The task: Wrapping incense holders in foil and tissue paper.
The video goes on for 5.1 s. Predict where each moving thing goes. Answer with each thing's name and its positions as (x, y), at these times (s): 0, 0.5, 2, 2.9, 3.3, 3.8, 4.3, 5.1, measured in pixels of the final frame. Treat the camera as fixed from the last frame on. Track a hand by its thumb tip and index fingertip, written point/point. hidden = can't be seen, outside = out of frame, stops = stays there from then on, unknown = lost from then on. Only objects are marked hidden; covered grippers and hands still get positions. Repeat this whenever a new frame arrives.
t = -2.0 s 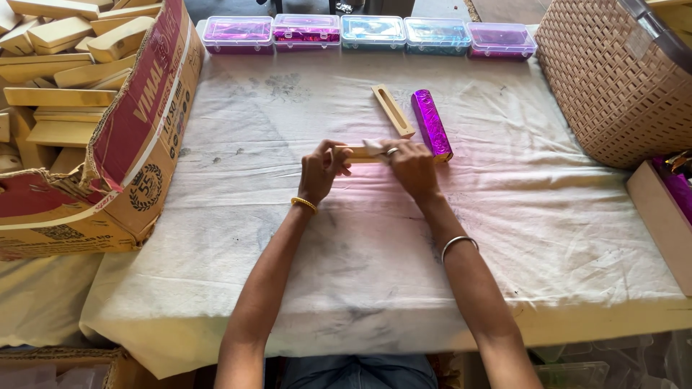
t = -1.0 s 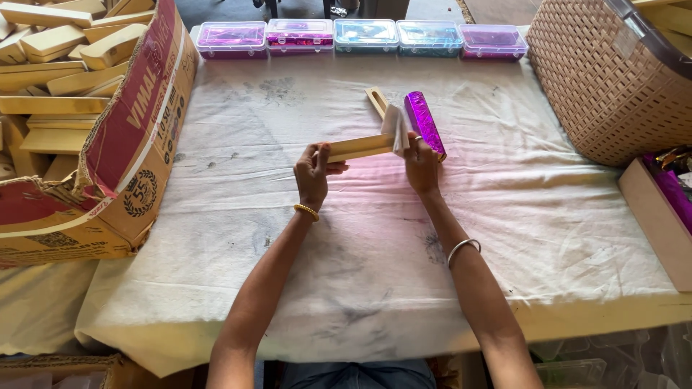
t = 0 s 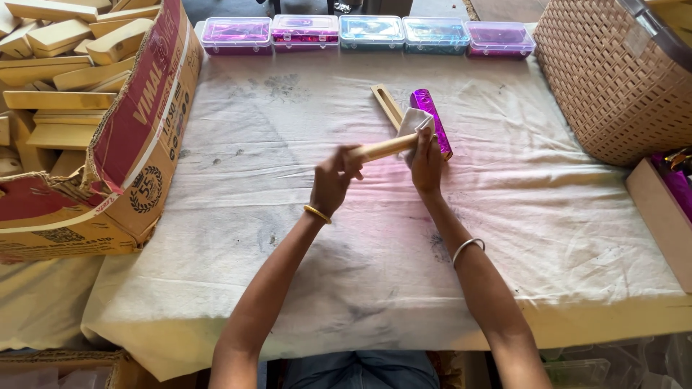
slotted wooden incense holder: (382, 149) (345, 145) (373, 154) (376, 156) (378, 158) (386, 166) (334, 149) (394, 169)
folded whitish sandpaper piece: (414, 126) (377, 137) (375, 149) (380, 151) (381, 147) (405, 140) (360, 157) (420, 125)
left hand: (363, 156)/(362, 145) (346, 144)/(342, 137) (350, 152)/(348, 143) (354, 154)/(351, 148) (361, 155)/(355, 153) (375, 169)/(370, 165) (339, 154)/(346, 152) (391, 186)/(386, 166)
right hand: (427, 131)/(413, 134) (384, 142)/(384, 146) (384, 148)/(388, 137) (385, 151)/(386, 144) (386, 151)/(386, 138) (426, 132)/(412, 145) (377, 149)/(375, 148) (408, 132)/(405, 128)

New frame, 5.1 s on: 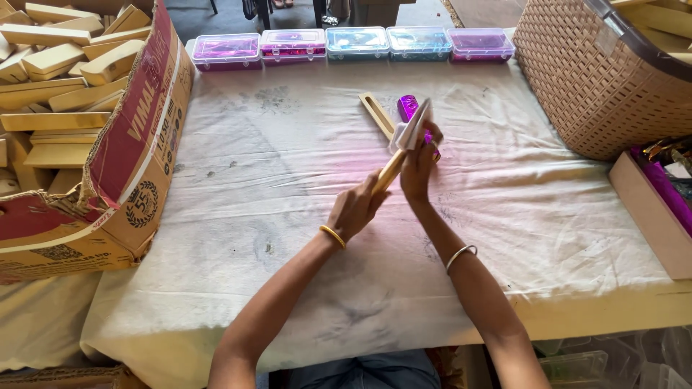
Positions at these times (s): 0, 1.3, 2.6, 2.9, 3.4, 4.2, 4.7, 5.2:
slotted wooden incense holder: (388, 173) (374, 166) (370, 165) (361, 164) (366, 164) (362, 162) (362, 167) (365, 168)
folded whitish sandpaper piece: (411, 129) (401, 151) (352, 172) (372, 157) (357, 162) (382, 152) (368, 174) (357, 173)
left hand: (385, 190)/(380, 171) (360, 170)/(364, 157) (351, 171)/(338, 153) (351, 169)/(342, 146) (356, 173)/(347, 144) (349, 167)/(344, 158) (352, 168)/(346, 156) (351, 168)/(353, 155)
right hand: (399, 137)/(396, 132) (405, 133)/(394, 145) (363, 172)/(359, 159) (386, 160)/(381, 149) (367, 161)/(360, 150) (393, 154)/(391, 145) (365, 167)/(363, 158) (348, 175)/(348, 170)

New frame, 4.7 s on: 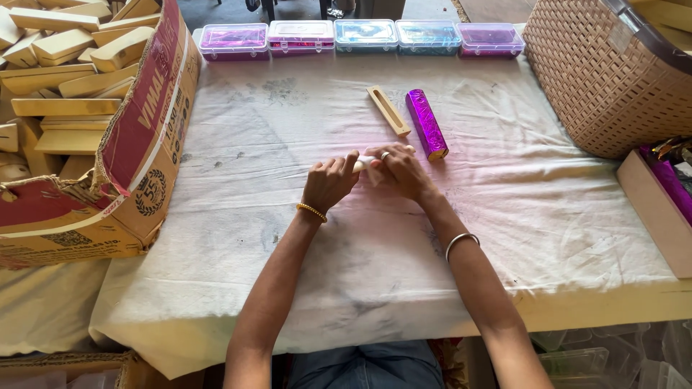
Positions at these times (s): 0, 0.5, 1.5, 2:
folded whitish sandpaper piece: (373, 170) (362, 169) (376, 162) (385, 148)
right hand: (370, 163)/(368, 153) (354, 170)/(354, 165) (370, 164)/(365, 156) (402, 144)/(401, 152)

